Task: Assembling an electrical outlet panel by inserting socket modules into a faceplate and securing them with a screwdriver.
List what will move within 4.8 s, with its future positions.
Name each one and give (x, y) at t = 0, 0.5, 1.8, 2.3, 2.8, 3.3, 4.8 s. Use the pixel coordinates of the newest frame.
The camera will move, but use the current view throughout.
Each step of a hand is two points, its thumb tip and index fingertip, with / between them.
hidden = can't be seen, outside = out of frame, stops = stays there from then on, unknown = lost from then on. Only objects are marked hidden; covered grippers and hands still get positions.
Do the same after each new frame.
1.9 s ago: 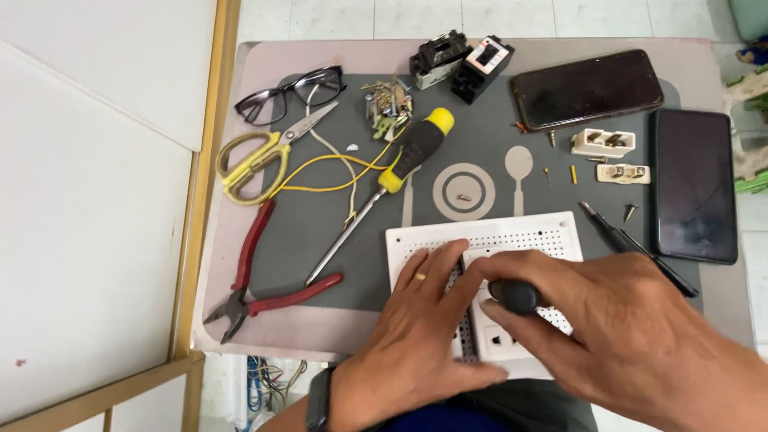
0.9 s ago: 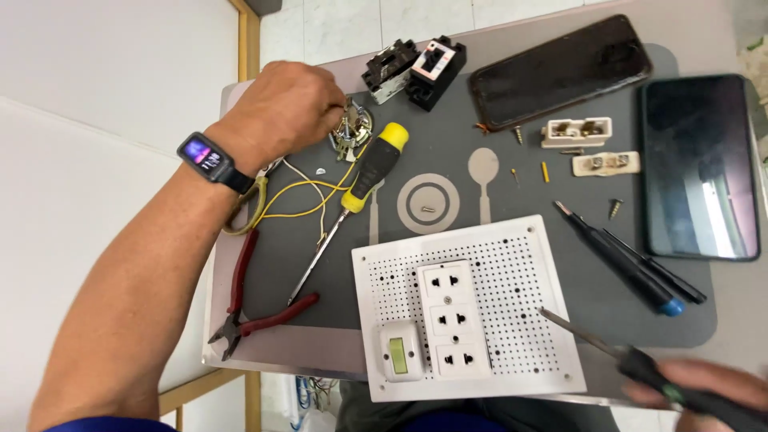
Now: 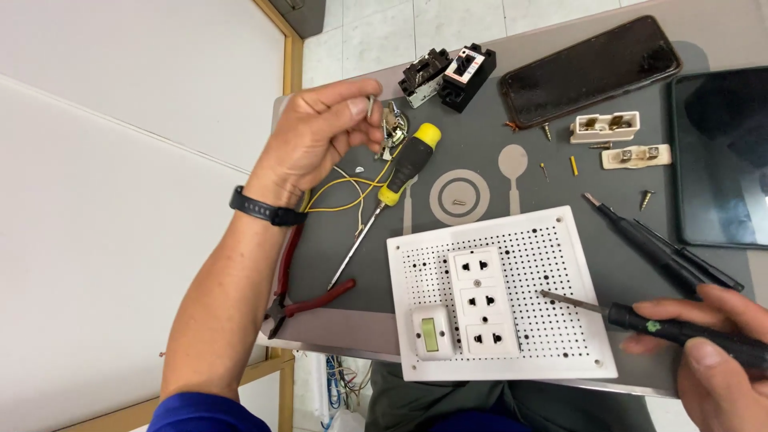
black-handled screwdriver: (660, 330) (665, 312) (584, 360) (548, 355) (494, 353) (472, 314) (449, 344)
white perforated panel with switch: (498, 300) (498, 300) (489, 292) (483, 290) (477, 295) (470, 300) (462, 307)
white triple socket module: (482, 301) (482, 301) (484, 297) (485, 297) (479, 299) (473, 303) (462, 311)
silver screw: (370, 107) (453, 303) (482, 319) (482, 319) (473, 323) hidden hidden
left hand: (367, 109)/(380, 90) (454, 309)/(459, 300) (479, 350)/(460, 313) (488, 355)/(459, 301) (485, 361)/(462, 310) (478, 362)/(456, 310) (490, 363)/(461, 264)
right hand: (705, 348)/(705, 287) (714, 324)/(713, 262) (609, 369)/(638, 304) (557, 357)/(583, 297) (454, 346)/(522, 358) (438, 325)/(452, 277) (445, 370)/(458, 325)

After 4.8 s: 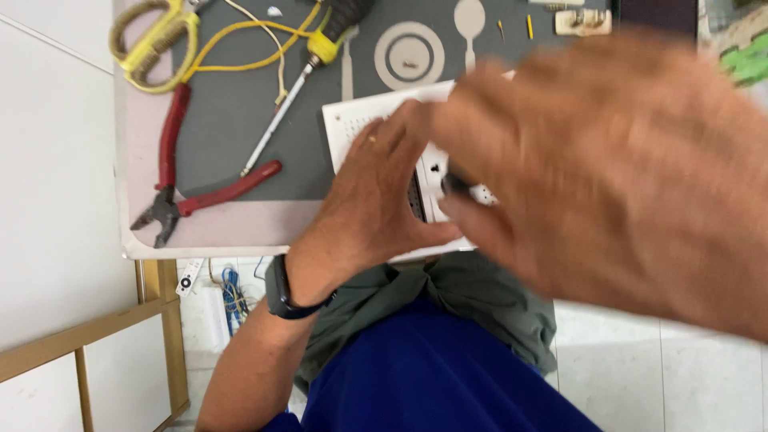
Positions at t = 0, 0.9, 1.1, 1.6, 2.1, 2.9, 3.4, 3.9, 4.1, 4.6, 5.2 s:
black-handled screwdriver: (456, 184) (480, 167) (465, 186) (479, 158) (498, 159) (468, 179) (465, 188) (454, 180) (449, 177) (440, 170) (465, 163)
white perforated panel with switch: (438, 168) (440, 166) (439, 166) (447, 169) (445, 166) (431, 170) (442, 168) (451, 172) (454, 169) (452, 173) (451, 183)
white triple socket module: (439, 170) (446, 166) (445, 169) (454, 166) (449, 166) (438, 166) (447, 177) (451, 196) (452, 206) (450, 208) (448, 210)
left hand: (459, 229)/(444, 111) (462, 233)/(443, 111) (461, 229)/(444, 110) (454, 229)/(449, 109) (454, 236)/(445, 111) (402, 99)/(404, 75) (449, 230)/(448, 123) (451, 231)/(451, 114) (452, 232)/(443, 117) (446, 226)/(445, 129) (449, 239)/(444, 134)
right hand: (447, 216)/(472, 156) (428, 168)/(567, 161) (479, 173)/(532, 169) (451, 159)/(533, 135) (462, 176)/(492, 132) (466, 200)/(471, 161) (457, 211)/(457, 159) (477, 160)/(474, 148) (502, 186)/(527, 205) (448, 194)/(474, 140) (438, 143)/(504, 141)

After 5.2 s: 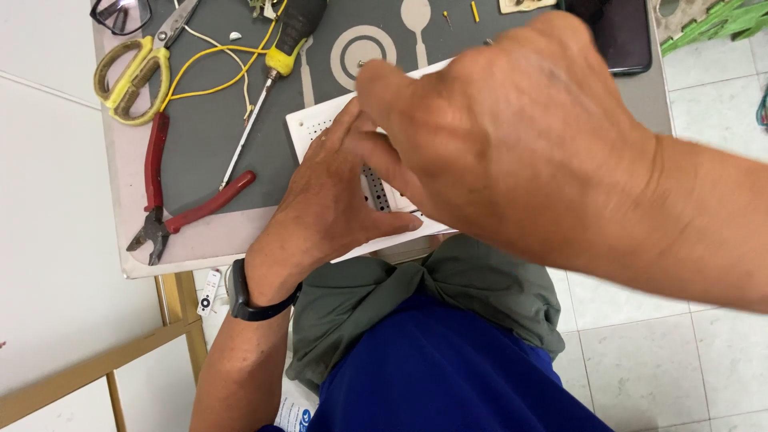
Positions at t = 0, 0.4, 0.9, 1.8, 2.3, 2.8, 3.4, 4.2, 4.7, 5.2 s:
black-handled screwdriver: (394, 144) (408, 135) (418, 90) (404, 55) (394, 30) (470, 126) (436, 166) (405, 152) (389, 146) (376, 165)
white perforated panel with switch: (398, 168) (391, 169) (396, 166) (399, 166) (419, 163) (404, 158) (414, 126) (367, 155) (366, 163) (360, 174)
white triple socket module: (400, 194) (396, 159) (397, 159) (401, 159) (411, 179) (408, 149) (389, 142) (360, 129) (366, 144) (366, 164)
left hand: (416, 225)/(396, 124) (415, 225)/(369, 100) (411, 218)/(383, 112) (414, 219)/(379, 101) (412, 214)/(394, 139) (415, 217)/(390, 118) (431, 160)/(381, 80) (410, 155)/(404, 158) (400, 165)/(395, 174) (390, 189)/(382, 175)
right hand: (365, 129)/(422, 118) (398, 129)/(391, 90) (411, 71)/(410, 59) (380, 104)/(338, 99) outside (478, 12)/outside (387, 114)/(344, 82) (379, 145)/(401, 143) (375, 163)/(376, 106) (386, 154)/(344, 114)

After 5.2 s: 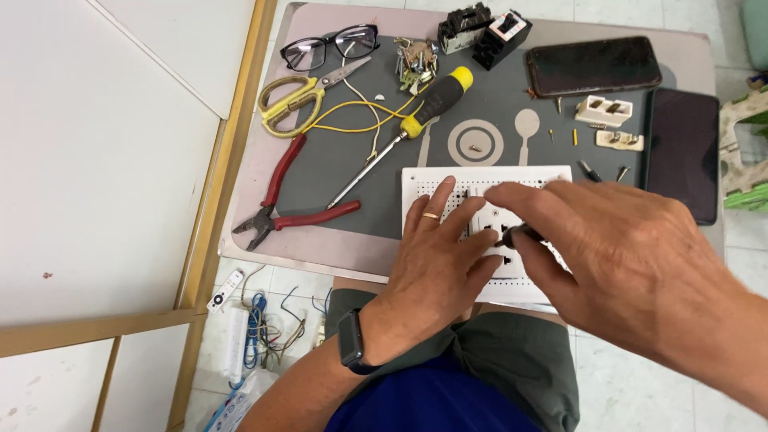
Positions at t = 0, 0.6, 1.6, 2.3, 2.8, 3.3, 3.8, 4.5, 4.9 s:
black-handled screwdriver: (518, 235) (539, 243) (616, 221) (588, 206) (549, 209) (523, 176) (543, 171) (526, 180) (527, 185)
white triple socket module: (497, 230) (500, 231) (507, 230) (510, 228) stops
left hand: (494, 255)/(489, 241) (498, 272)/(491, 230) (503, 282)/(528, 184) (512, 285)/(513, 179) (515, 288)/(520, 193) (519, 282)/(520, 202) (513, 279)/(519, 186) (544, 291)/(517, 162) (522, 281)/(522, 185)
right hand: (527, 229)/(508, 192) (548, 226)/(508, 206) (604, 232)/(572, 199) (583, 183)/(565, 169) (559, 173)/(542, 158) (513, 118)/(481, 94) (594, 89)/(566, 78) (548, 107)/(498, 118) (519, 138)/(482, 140)

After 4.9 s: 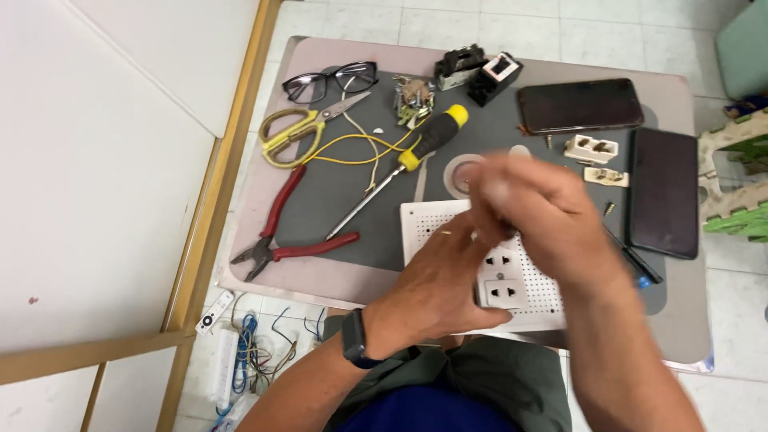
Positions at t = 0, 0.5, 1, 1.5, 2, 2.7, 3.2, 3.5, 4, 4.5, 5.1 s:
black-handled screwdriver: (506, 228) (520, 229) (543, 239) (525, 234) (520, 247) (515, 218) (550, 212) (553, 217) (560, 230) (551, 225) (527, 222)
white triple socket module: (498, 262) (498, 261) (502, 286) (498, 262) stops
small metal screw: hidden hidden hidden hidden hidden hidden hidden (407, 73) (450, 110) hidden hidden
left hand: (505, 313)/(504, 220) (505, 314)/(503, 216) (509, 308)/(506, 221) (506, 318)/(508, 221) (497, 324)/(508, 221) (390, 79)/(404, 83) (398, 77)/(400, 82) (403, 64)/(403, 77) (443, 109)/(451, 113) (426, 160)/(413, 176) (499, 323)/(476, 231)
right hand: (499, 184)/(465, 183) (547, 133)/(513, 125) (493, 245)/(469, 244) (530, 168)/(502, 164) (540, 135)/(519, 112) (552, 196)/(519, 181) (562, 206)/(528, 193) (574, 204)/(538, 187) (596, 181)/(566, 165) (576, 149)/(553, 124) (552, 148)/(520, 143)

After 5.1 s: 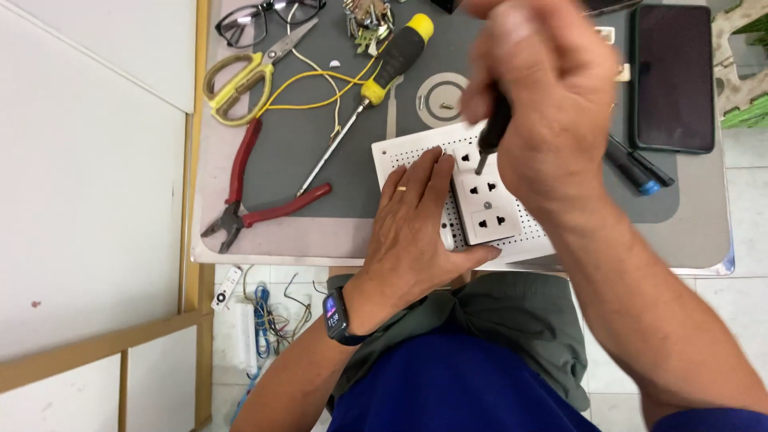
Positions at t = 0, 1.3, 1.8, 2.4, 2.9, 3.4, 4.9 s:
black-handled screwdriver: (494, 126) hidden (494, 162) (505, 117) (516, 131) (549, 150) (590, 189)
white perforated panel with switch: (470, 196) (476, 196) (470, 194) (477, 197) (480, 204) (493, 206) (505, 197)
white triple socket module: (484, 190) (480, 198) (484, 188) (483, 190) (483, 193) (490, 199) (500, 195)
left hand: (490, 254)/(452, 157) (492, 245)/(466, 158) (489, 244)/(470, 157) (490, 251)/(467, 157) (491, 224)/(471, 167) (482, 206)/(470, 173) (481, 167)/(469, 182)
right hand: (509, 14)/(475, 23) (518, 19)/(480, 80) (480, 46)/(461, 119) (495, 123)/(484, 86) (485, 123)/(518, 106) (519, 162)/(479, 91) (601, 209)/(601, 199)

